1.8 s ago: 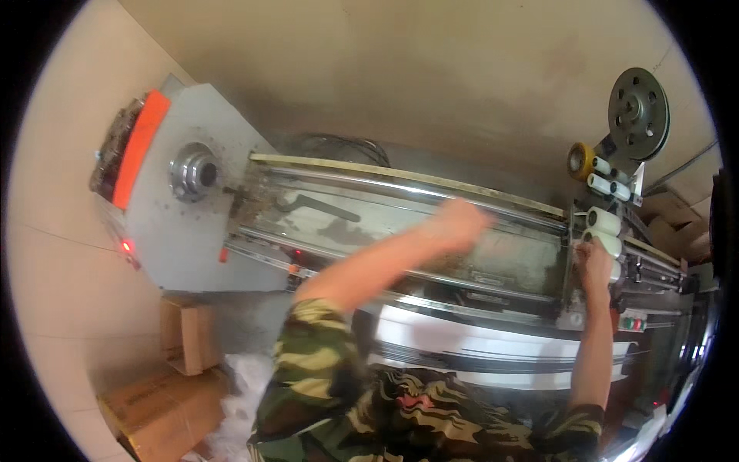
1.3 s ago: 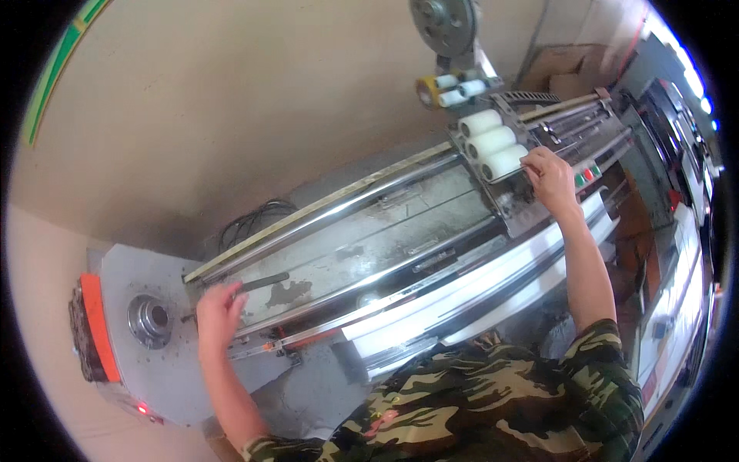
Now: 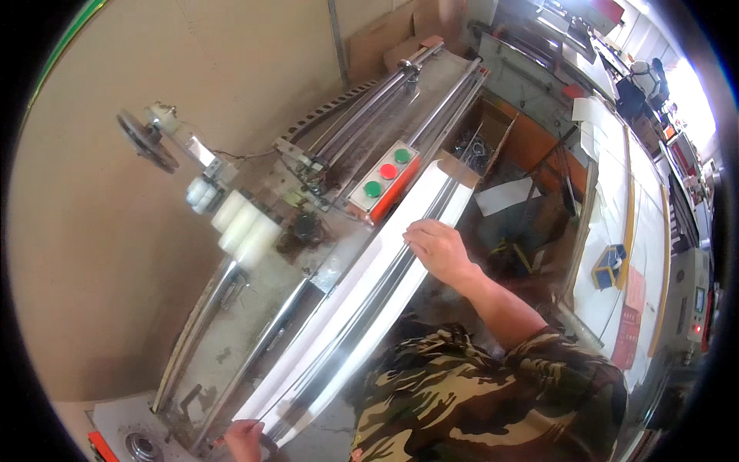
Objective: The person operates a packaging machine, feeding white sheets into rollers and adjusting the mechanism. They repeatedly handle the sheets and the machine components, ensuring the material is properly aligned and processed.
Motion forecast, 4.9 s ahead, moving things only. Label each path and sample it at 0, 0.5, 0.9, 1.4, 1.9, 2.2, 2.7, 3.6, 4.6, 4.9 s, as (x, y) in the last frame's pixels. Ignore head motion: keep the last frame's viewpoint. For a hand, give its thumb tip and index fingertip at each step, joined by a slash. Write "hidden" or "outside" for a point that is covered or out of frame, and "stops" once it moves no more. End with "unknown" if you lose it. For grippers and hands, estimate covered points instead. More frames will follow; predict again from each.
thin dark metal rod: (335, 337) (357, 303) (358, 302) hidden hidden hidden hidden hidden hidden hidden
thin dark metal rod: hidden hidden hidden (370, 300) (363, 301) (363, 294) (331, 190) (331, 152) (329, 160) (333, 161)
left hand: (257, 426)/(252, 421) (297, 391)/(290, 392) (287, 404)/(281, 404) (322, 389)/(317, 390) (323, 349)/(323, 344) (325, 347)/(325, 346) (215, 249)/(210, 251) (232, 221)/(254, 211) (230, 220)/(256, 208) (230, 220)/(256, 206)
right hand: (411, 241)/(408, 238) (444, 198)/(437, 190) (458, 169)/(451, 163) (449, 200)/(443, 196) (402, 268)/(402, 266) (370, 296)/(363, 291) (290, 248)/(300, 243) (284, 249)/(295, 244) (295, 252)/(300, 247) (298, 254)/(304, 248)

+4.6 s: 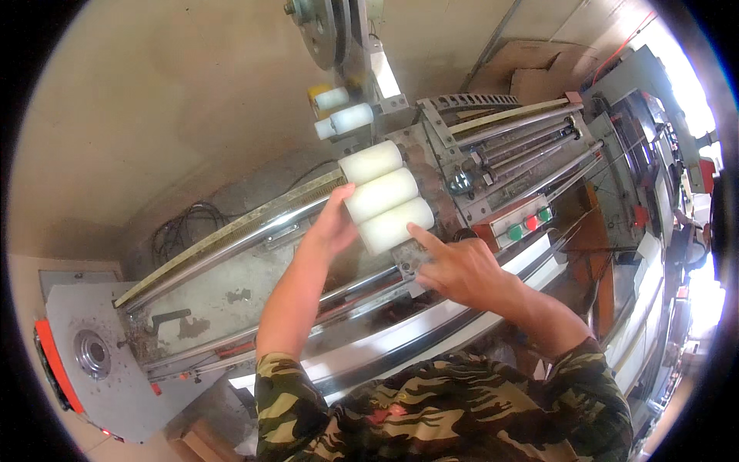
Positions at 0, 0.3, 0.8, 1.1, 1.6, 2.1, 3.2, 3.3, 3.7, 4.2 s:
thin dark metal rod: (508, 199) (507, 199) (505, 198) (507, 198) (528, 195) (529, 204) (512, 167) (507, 166) (505, 161) (508, 158)
left hand: (352, 184)/(381, 181) (347, 182)/(382, 179) (349, 191)/(364, 193) (335, 191)/(338, 195) (354, 211)/(356, 214) (348, 226)/(349, 228) (381, 211)/(377, 218) (383, 218)/(379, 224) (391, 225)/(382, 232) (382, 204)/(383, 190)
right hand: (431, 277)/(437, 273) (430, 278)/(438, 274) (428, 273)/(437, 268) (438, 278)/(442, 273) (448, 289)/(453, 285) (468, 297)/(473, 290) (447, 192)/(447, 192) (445, 190)/(445, 188) (449, 182)/(451, 179) (451, 179)/(452, 176)

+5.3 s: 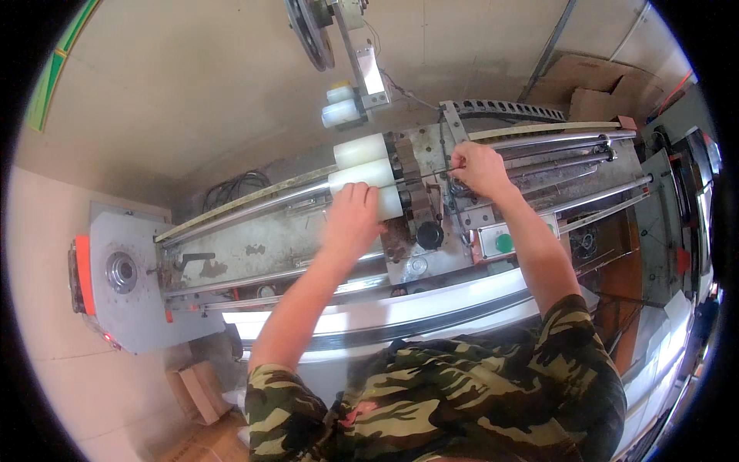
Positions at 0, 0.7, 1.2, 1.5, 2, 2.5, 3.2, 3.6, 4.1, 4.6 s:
thin dark metal rod: (497, 164) (496, 161) (497, 166) (495, 165) (499, 160) (501, 168) (486, 175) (450, 189) (338, 209) (261, 215)
sliding carriage with white rollers: (363, 178) (363, 178) (363, 178) (363, 178) (363, 178) (363, 173) (365, 174) (305, 197) (213, 228) (162, 247)
left hand: (380, 228)/(376, 195) (373, 206)/(376, 193) (377, 203)/(378, 192) (374, 205)/(376, 191) (374, 204)/(376, 189) (371, 198)/(374, 189) (385, 195)/(385, 183) (315, 228)/(313, 211) (223, 247)/(216, 235) (169, 265)/(161, 254)
right hand: (454, 175)/(457, 166) (421, 177)/(421, 168) (406, 181)/(408, 179) (412, 183)/(410, 182) (463, 187)/(469, 161) (527, 235)/(544, 221) (443, 332)/(457, 319) (381, 322)/(388, 310) (302, 319)/(305, 306) (242, 331)/(243, 322)

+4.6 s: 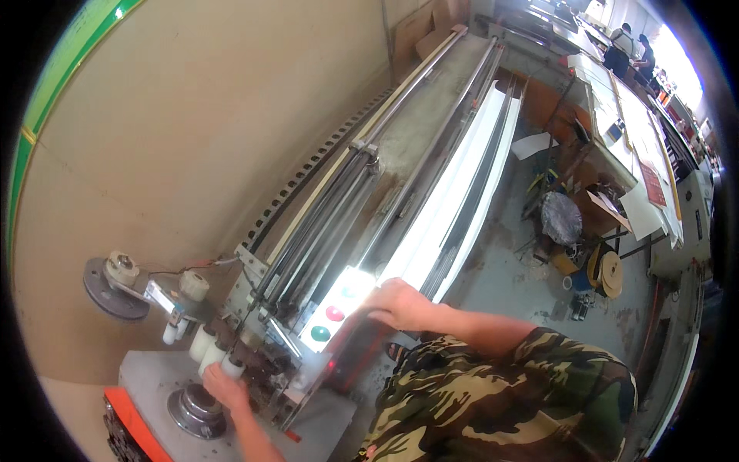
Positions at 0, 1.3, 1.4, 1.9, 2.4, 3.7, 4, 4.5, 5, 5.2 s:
thin dark metal rod: (294, 245) (329, 215) stops
sliding carriage with white rollers: (215, 356) (212, 369) (212, 368) (212, 373) (213, 365) (213, 366) (213, 362) (213, 366) (213, 373) (213, 373)
left hand: (234, 377)/(219, 364) (233, 386)/(219, 379) (234, 385)/(220, 378) (234, 389)/(220, 385) (228, 382)/(219, 378) (230, 382)/(222, 380) (230, 377)/(222, 373) (234, 383)/(222, 377) (233, 391)/(222, 386) (233, 390)/(223, 386)
right hand: (372, 319)/(365, 309) (385, 135)/(382, 137) (391, 129)/(388, 131) (398, 120)/(396, 122) (387, 130)/(387, 133) (393, 115)/(396, 121) stops

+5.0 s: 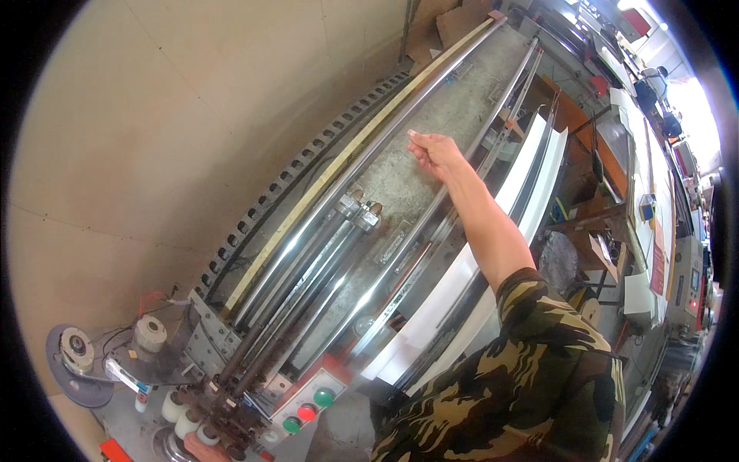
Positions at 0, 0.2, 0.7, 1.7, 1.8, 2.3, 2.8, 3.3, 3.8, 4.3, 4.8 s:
thin dark metal rod: (309, 271) (309, 272) (309, 272) (284, 298) (285, 272) (263, 309) (275, 289) (276, 301) (275, 299) (276, 295) (268, 324)
sliding carriage with white rollers: (189, 423) (190, 423) (189, 423) (189, 416) (188, 417) (187, 414) (188, 416) (189, 419) (189, 419) (192, 398) (194, 398)
left hand: (211, 436)/(200, 433) (211, 436)/(201, 433) (210, 436)/(200, 433) (206, 433)/(194, 428) (205, 432)/(194, 427) (210, 428)/(196, 423) (208, 431)/(195, 426) (207, 434)/(195, 431) (206, 432)/(196, 430) (221, 413)/(203, 404) (216, 407)/(207, 403)
right hand: (409, 134)/(410, 142) (409, 132)/(410, 141) (397, 162)/(393, 162) (447, 134)/(438, 143) (364, 271)/(364, 251) (331, 390)/(338, 376) (385, 176)/(388, 183) (370, 177)/(374, 181) (369, 175)/(377, 181) (356, 366)/(333, 356) (290, 420)/(265, 394)

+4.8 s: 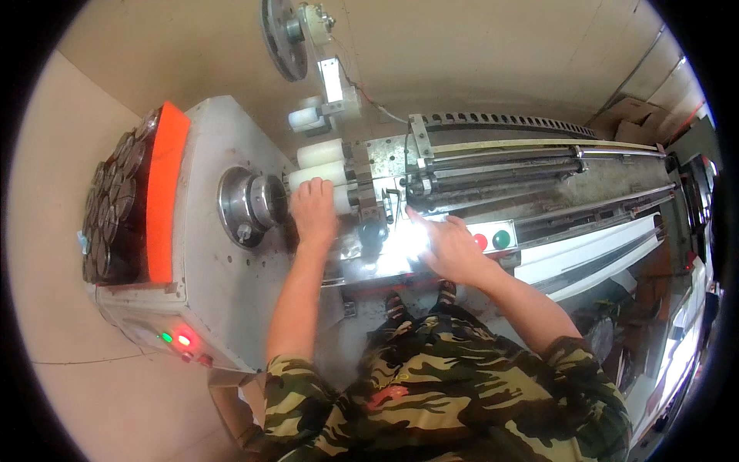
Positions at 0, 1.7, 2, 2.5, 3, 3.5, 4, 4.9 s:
left hand: (326, 204)/(329, 190) (295, 116)/(295, 115) (296, 117)/(296, 115) (297, 116)/(297, 114) (300, 117)/(300, 115) (304, 117)/(303, 116) (306, 119)/(306, 117) (278, 206)/(281, 170)
right hand: (415, 248)/(415, 212) (362, 188)/(384, 171) stops

